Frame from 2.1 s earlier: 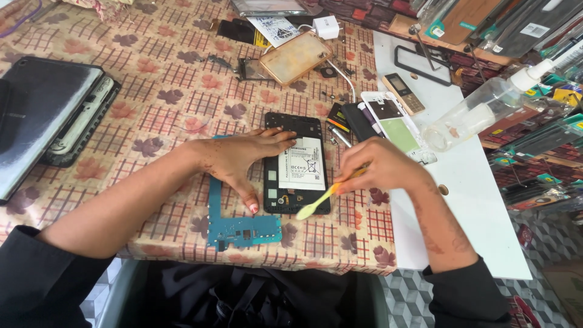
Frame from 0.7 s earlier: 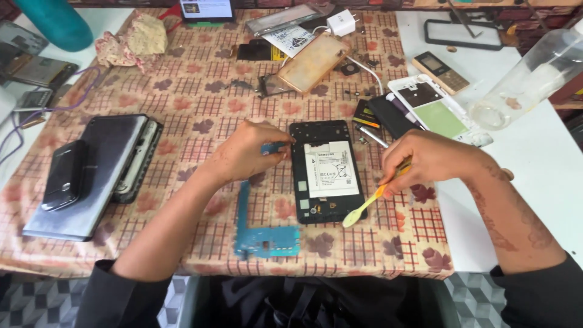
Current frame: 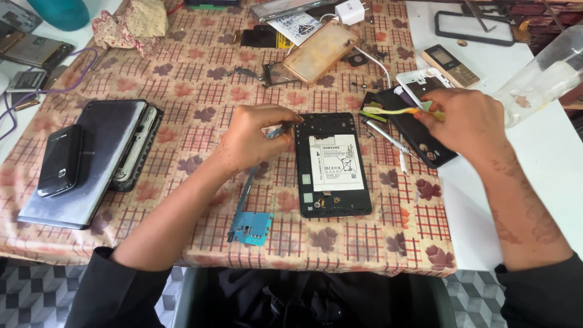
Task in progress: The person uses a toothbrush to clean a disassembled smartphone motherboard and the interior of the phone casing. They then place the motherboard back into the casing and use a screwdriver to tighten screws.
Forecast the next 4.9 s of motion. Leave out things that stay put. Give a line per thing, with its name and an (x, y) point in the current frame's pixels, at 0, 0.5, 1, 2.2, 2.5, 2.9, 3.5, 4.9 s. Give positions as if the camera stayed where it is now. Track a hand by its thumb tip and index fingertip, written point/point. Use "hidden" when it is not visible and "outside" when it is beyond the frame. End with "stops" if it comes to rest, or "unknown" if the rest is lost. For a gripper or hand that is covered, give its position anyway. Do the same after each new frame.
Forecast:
yellow-green toothbrush: (410, 111) (425, 125) stops
blue C-shaped motherboard: (245, 193) (281, 181) (292, 178) (294, 177) (293, 177) (292, 174) (326, 104) (316, 72)
left hand: (287, 136)/(297, 118) (314, 123)/(321, 114) (329, 125)/(326, 110) (291, 146)/(294, 131) (294, 146)/(293, 131) (295, 143)/(294, 122) (276, 82)/(279, 66) (274, 71)/(286, 47)
right hand: (417, 115)/(425, 100) (344, 186)/(331, 168) (355, 234)/(336, 201) (342, 208)/(335, 200) (348, 225)/(329, 195) (351, 230)/(326, 193) (371, 144)/(372, 134) (371, 140)/(374, 141)

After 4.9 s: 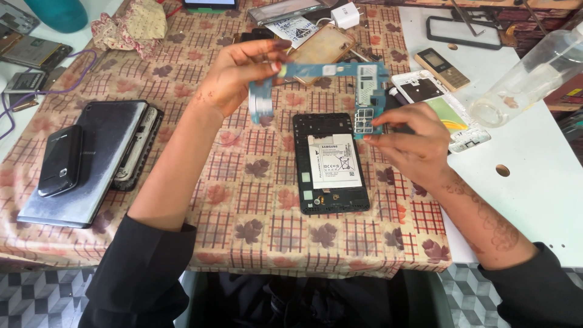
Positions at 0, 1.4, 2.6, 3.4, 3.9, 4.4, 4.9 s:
blue C-shaped motherboard: (318, 70) (297, 168) (303, 167) (309, 170) (309, 170) (309, 170) (305, 165)
left hand: (277, 69)/(288, 45) (301, 141)/(300, 128) (302, 132)/(300, 109) (299, 212)/(339, 124) (300, 210)/(336, 129) (302, 210)/(337, 129) (314, 148)/(321, 113)
right hand: (371, 137)/(375, 138) (349, 227)/(334, 202) (351, 222)/(343, 202) (341, 213)/(331, 193) (341, 215)/(331, 197) (335, 233)/(340, 204) (333, 221)/(340, 199)

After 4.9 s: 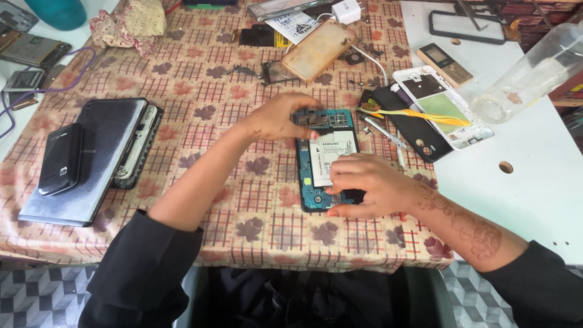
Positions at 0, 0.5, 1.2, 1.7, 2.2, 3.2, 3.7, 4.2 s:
left hand: (314, 144)/(320, 109) (312, 131)/(319, 120) (314, 134)/(323, 125) (298, 184)/(324, 125) (298, 186)/(324, 127) (296, 202)/(326, 119) (296, 204)/(330, 124) (295, 204)/(330, 125)
right hand: (333, 218)/(340, 195) (333, 207)/(334, 193) (335, 213)/(333, 193) (336, 224)/(337, 195) (334, 218)/(338, 195) (345, 211)/(328, 166) (347, 212)/(330, 185) (331, 233)/(338, 200)

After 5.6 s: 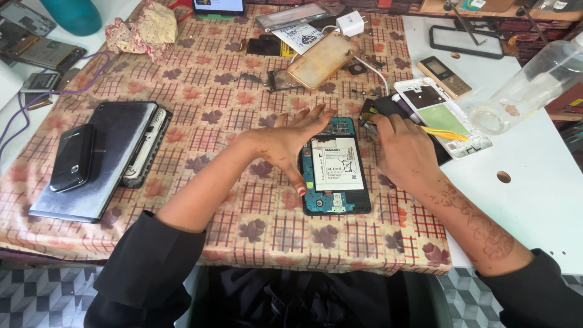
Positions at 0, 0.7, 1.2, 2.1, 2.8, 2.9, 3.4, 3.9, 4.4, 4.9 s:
silver precision screwdriver: (372, 129) (385, 126) (378, 133) (372, 140) (326, 173) (325, 173) (324, 173) (325, 173) (324, 172) (340, 160)
left hand: (298, 197)/(331, 109) (265, 140)/(268, 127) (269, 140)/(273, 132) (276, 156)/(284, 151) (277, 166)/(282, 155) (277, 166)/(282, 155) (278, 168)/(282, 155) (278, 168)/(283, 155) (276, 166)/(283, 156) (288, 157)/(292, 142)
right hand: (385, 144)/(378, 118) (379, 129)/(393, 122) (372, 137)/(394, 115) (370, 141)/(394, 106) (330, 182)/(328, 172) (329, 183)/(327, 172) (328, 183)/(323, 167) (328, 182)/(321, 166) (327, 182)/(321, 165) (349, 161)/(344, 149)

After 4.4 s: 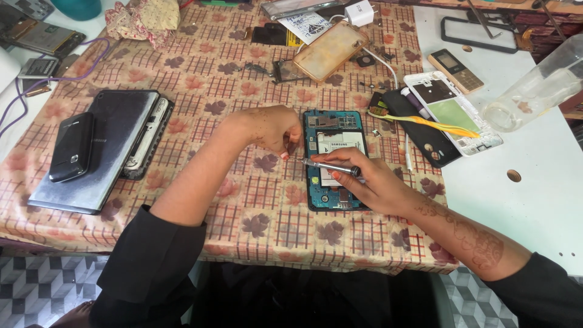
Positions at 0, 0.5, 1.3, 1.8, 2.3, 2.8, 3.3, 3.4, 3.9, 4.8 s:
silver precision screwdriver: (332, 167) (349, 154) (374, 129) (374, 128) (374, 130) (360, 154) (354, 166) (355, 166) (354, 168) (352, 196)
left hand: (281, 158)/(288, 149) (294, 149)/(298, 134) (313, 182)/(339, 111) (315, 145)/(321, 73) (311, 197)/(345, 103) (323, 206)/(351, 115) (323, 209)/(352, 128) (322, 208)/(352, 133) (322, 208)/(353, 138) (323, 211)/(350, 131)
right hand: (334, 177)/(328, 159) (358, 156)/(353, 143) (375, 131)/(376, 114) (379, 125)/(388, 97) (362, 151)/(393, 93) (350, 181)/(371, 115) (349, 194)/(359, 135) (348, 195)/(359, 135) (348, 196)/(357, 140) (351, 216)/(354, 177)

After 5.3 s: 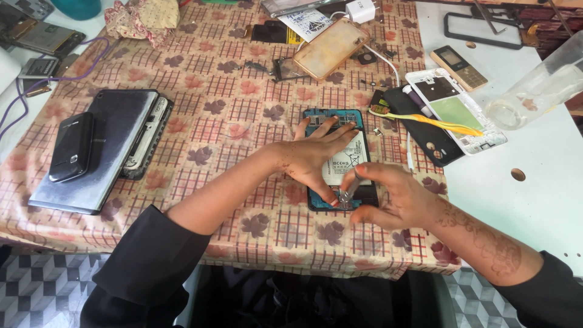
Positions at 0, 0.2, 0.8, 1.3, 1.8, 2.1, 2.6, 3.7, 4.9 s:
right hand: (355, 215)/(356, 171) (349, 206)/(352, 171) (350, 224)/(350, 186) (354, 215)/(360, 169) (354, 207)/(363, 171) (350, 207)/(351, 183) (353, 208)/(360, 177) (348, 213)/(354, 182) (352, 210)/(364, 173)

